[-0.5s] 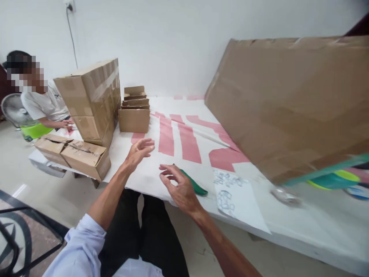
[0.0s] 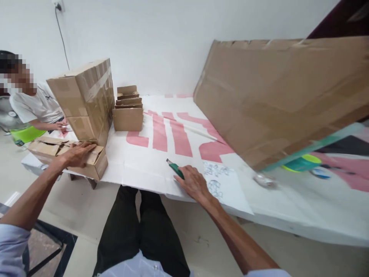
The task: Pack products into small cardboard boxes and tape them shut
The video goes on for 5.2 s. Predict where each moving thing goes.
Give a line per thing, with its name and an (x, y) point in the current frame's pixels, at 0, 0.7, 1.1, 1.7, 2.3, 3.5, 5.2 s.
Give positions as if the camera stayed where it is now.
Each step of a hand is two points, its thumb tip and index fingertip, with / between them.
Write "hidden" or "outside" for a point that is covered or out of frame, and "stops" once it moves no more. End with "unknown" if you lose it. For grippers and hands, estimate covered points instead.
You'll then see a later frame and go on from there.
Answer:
green utility knife: (176, 169) (178, 166) (171, 168) (173, 168) (185, 170) stops
small cardboard box with torn seam: (84, 160) (132, 167) (135, 169) (136, 171) (147, 170) (139, 161) hidden
left hand: (86, 166)/(97, 147) (114, 174)/(109, 144) (118, 180)/(111, 158) (121, 184)/(117, 161) (137, 193)/(133, 154) (146, 183)/(140, 141) unknown
right hand: (177, 175)/(177, 172) (171, 165)/(168, 162) (158, 166)/(156, 161) (160, 163)/(159, 161) (173, 161)/(170, 159) (139, 161)/(135, 163) (255, 170)/(255, 172)

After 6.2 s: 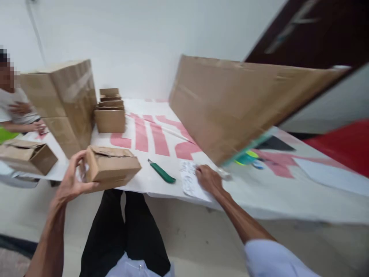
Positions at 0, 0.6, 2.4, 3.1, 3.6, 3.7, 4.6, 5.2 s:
left hand: (96, 182)/(84, 153) (122, 184)/(108, 146) (106, 178)/(91, 146) (105, 174)/(91, 143) (111, 182)/(96, 147) (114, 183)/(97, 147) (122, 185)/(107, 145) (124, 186)/(110, 146)
right hand: (195, 168)/(193, 171) (107, 159)/(104, 161) (200, 163)/(200, 165) (200, 167)/(196, 167) (187, 153)/(182, 155) (165, 145)/(162, 146) (107, 161)/(106, 160) (108, 161)/(108, 160)

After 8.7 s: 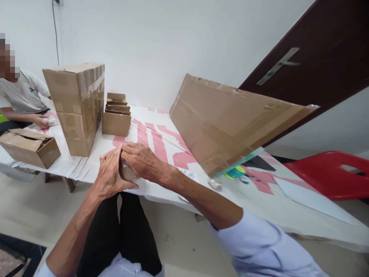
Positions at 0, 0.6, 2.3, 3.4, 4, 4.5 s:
green utility knife: hidden hidden (162, 173) (162, 173) (156, 173) (138, 158)
small cardboard box with torn seam: (127, 168) (127, 168) hidden (114, 168) (111, 174) (114, 174)
right hand: (122, 160)/(121, 161) (124, 159)/(121, 160) (206, 173)/(202, 174) (204, 172)/(197, 173) (156, 178)/(157, 176) (138, 159)/(135, 160)

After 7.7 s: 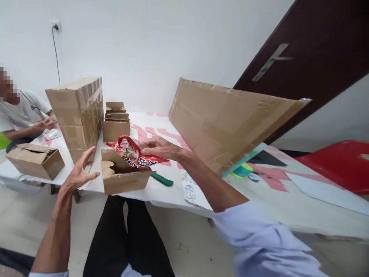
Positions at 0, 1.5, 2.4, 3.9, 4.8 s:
green utility knife: (161, 178) (161, 178) (161, 178) (161, 178) (154, 174)
small cardboard box with torn seam: (125, 172) (125, 172) (128, 171) (122, 144) (121, 139)
red snack packet: (131, 152) (119, 142) (143, 146) hidden hidden
left hand: (103, 172)/(98, 146) (111, 145)/(107, 145) (113, 187)/(100, 155) (122, 154)/(119, 159) (119, 156)/(119, 156)

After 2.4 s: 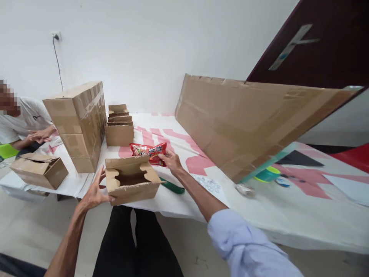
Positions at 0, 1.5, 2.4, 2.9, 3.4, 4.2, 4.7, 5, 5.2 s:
green utility knife: (172, 186) (172, 186) (162, 183) (162, 181) (145, 200) (117, 211) (101, 222) (94, 228) (91, 234)
small cardboard box with torn seam: (132, 182) (126, 150) (125, 144) stops
left hand: (116, 199)/(102, 163) (126, 160)/(123, 165) (124, 163)/(123, 162) (120, 177)/(118, 175) (135, 186)/(133, 183) (115, 189)/(116, 192) (100, 196)/(104, 197) (95, 204)/(100, 202) (93, 207)/(98, 205)
right hand: (156, 153)/(160, 152) (142, 171)/(142, 164) (167, 188)/(166, 185) (163, 183)/(160, 181) (147, 190)/(144, 198) (128, 196)/(131, 206) (115, 206)/(116, 215) (113, 215)/(113, 222) (112, 221)/(109, 223)

